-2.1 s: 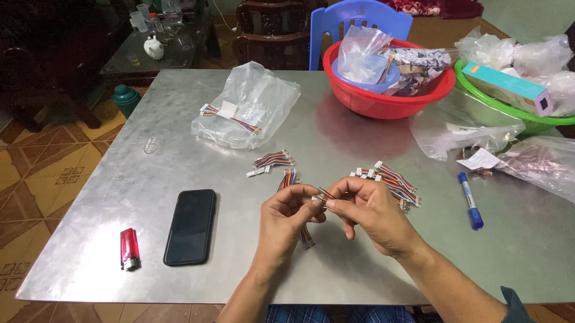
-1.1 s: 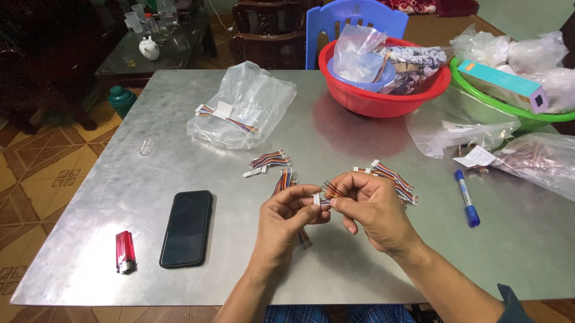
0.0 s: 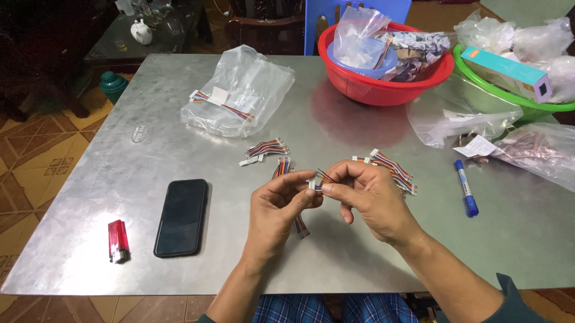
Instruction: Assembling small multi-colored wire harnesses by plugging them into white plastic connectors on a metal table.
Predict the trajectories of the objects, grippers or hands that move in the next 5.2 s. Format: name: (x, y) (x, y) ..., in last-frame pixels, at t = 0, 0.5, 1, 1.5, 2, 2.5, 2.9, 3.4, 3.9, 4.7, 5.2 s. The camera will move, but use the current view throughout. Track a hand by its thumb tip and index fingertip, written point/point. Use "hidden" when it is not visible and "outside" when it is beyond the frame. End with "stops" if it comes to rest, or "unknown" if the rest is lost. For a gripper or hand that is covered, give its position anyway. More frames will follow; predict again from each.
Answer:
left hand: (314, 194)/(313, 174) (314, 190)/(311, 179) (314, 186)/(314, 187) (316, 196)/(315, 177) (317, 196)/(316, 177) (317, 196)/(316, 178) (313, 189)/(311, 180) (314, 187)/(312, 182) (316, 196)/(315, 181) (315, 195)/(315, 179) (313, 189)/(312, 186)

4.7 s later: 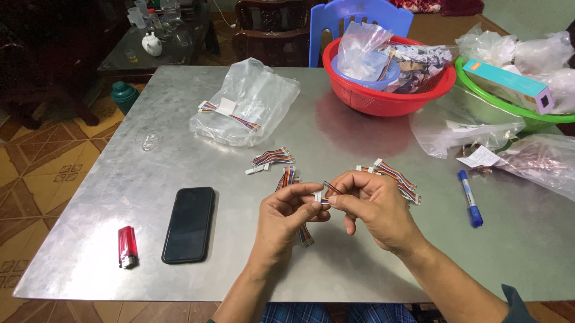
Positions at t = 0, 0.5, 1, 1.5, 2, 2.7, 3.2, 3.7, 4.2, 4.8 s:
right hand: (330, 199)/(332, 204) (324, 204)/(326, 204) (324, 200)/(326, 205) (330, 197)/(335, 200) (334, 200)/(343, 204) (329, 201)/(333, 202) (324, 202)/(328, 202) (329, 197)/(333, 203) (333, 198)/(341, 204) (330, 202)/(339, 205)

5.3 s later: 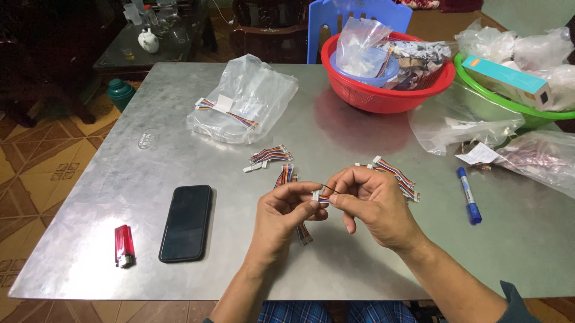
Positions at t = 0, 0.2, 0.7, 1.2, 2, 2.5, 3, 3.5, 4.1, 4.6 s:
multi-colored wire harness with white connector: (323, 196) (323, 196) (323, 196) (322, 197) (324, 198) (324, 199) (323, 199) (328, 189) (387, 179) hidden
multi-colored wire bundle: (304, 234) (304, 234) (304, 234) (304, 234) (304, 234) (304, 234) (304, 234) (304, 234) (304, 234) (310, 221)
left hand: (318, 203)/(319, 188) (318, 202)/(319, 187) (318, 203)/(319, 188) (319, 201)/(323, 192) (318, 200)/(322, 190) (319, 200)/(322, 189) (318, 198)/(322, 186) (303, 191)/(304, 177) (268, 192)/(273, 189) (273, 195)/(289, 203)
right hand: (330, 196)/(339, 203) (330, 195)/(340, 202) (330, 199)/(338, 204) (327, 197)/(331, 202) (332, 195)/(339, 203) (329, 195)/(336, 204) (327, 197)/(334, 203) (329, 194)/(335, 200) (385, 179)/(388, 174) (297, 236)/(308, 220)

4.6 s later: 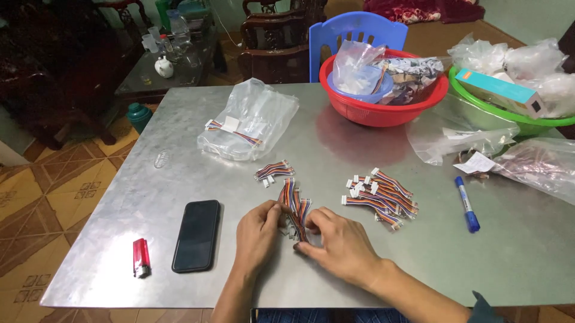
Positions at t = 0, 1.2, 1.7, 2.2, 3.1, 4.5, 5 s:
multi-colored wire bundle: (300, 231) (318, 201) (318, 205) (318, 214) (310, 207) (324, 204) (350, 191)
left hand: (275, 208)/(291, 216) (322, 220)/(320, 221) (331, 230)/(330, 231) (340, 240)/(334, 244) (323, 225)/(324, 224) (323, 218)/(326, 222) (293, 235)/(290, 229)
right hand: (299, 247)/(310, 232) (322, 212)/(324, 217) (320, 217)/(331, 224) (326, 215)/(339, 220) (323, 218)/(328, 224) (332, 202)/(329, 203) (347, 191)/(348, 193)

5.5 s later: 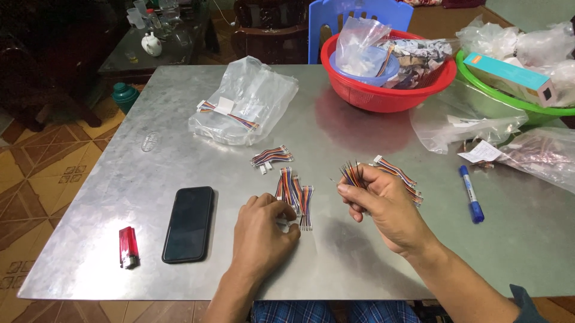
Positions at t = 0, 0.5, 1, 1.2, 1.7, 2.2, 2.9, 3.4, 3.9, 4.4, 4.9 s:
multi-colored wire bundle: (354, 181) (348, 189) (345, 198) (346, 198) (344, 201) (342, 202) (333, 197) (331, 195) (339, 195) stops
small white plastic connector: (289, 224) (303, 192) (313, 197) (315, 197) (315, 198) (315, 199) (313, 202) (315, 199) (321, 204) (317, 201) (317, 201)
left hand: (290, 227)/(294, 222) (299, 194)/(303, 185) (311, 200)/(314, 188) (315, 203)/(316, 187) (314, 204)/(316, 189) (316, 203)/(317, 191) (318, 206)/(316, 197) (313, 199)/(317, 197) (317, 201)/(319, 199) (318, 206)/(320, 191) (317, 206)/(319, 189)
right hand: (340, 187)/(339, 188) (334, 197)/(338, 203) (331, 205)/(327, 205) (331, 207)/(328, 206) (330, 208)/(326, 206) (327, 209)/(325, 209) (325, 203)/(324, 206) (326, 200)/(322, 204) (328, 201)/(329, 203) (334, 205)/(344, 208) (331, 201)/(332, 206)

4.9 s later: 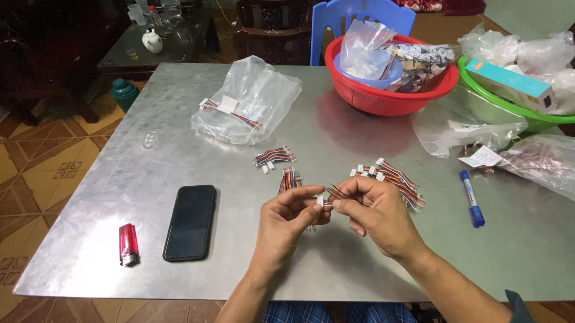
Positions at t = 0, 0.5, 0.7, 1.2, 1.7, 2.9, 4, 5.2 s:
left hand: (321, 206)/(323, 189) (324, 207)/(323, 191) (325, 205)/(323, 197) (323, 201)/(325, 203) (323, 208)/(324, 192) stops
right hand: (335, 202)/(336, 207) (329, 205)/(335, 209) (330, 208)/(332, 206) (332, 205)/(336, 205) (340, 206)/(351, 209) (329, 209)/(334, 206) (339, 205)/(351, 209) (332, 204)/(335, 207)

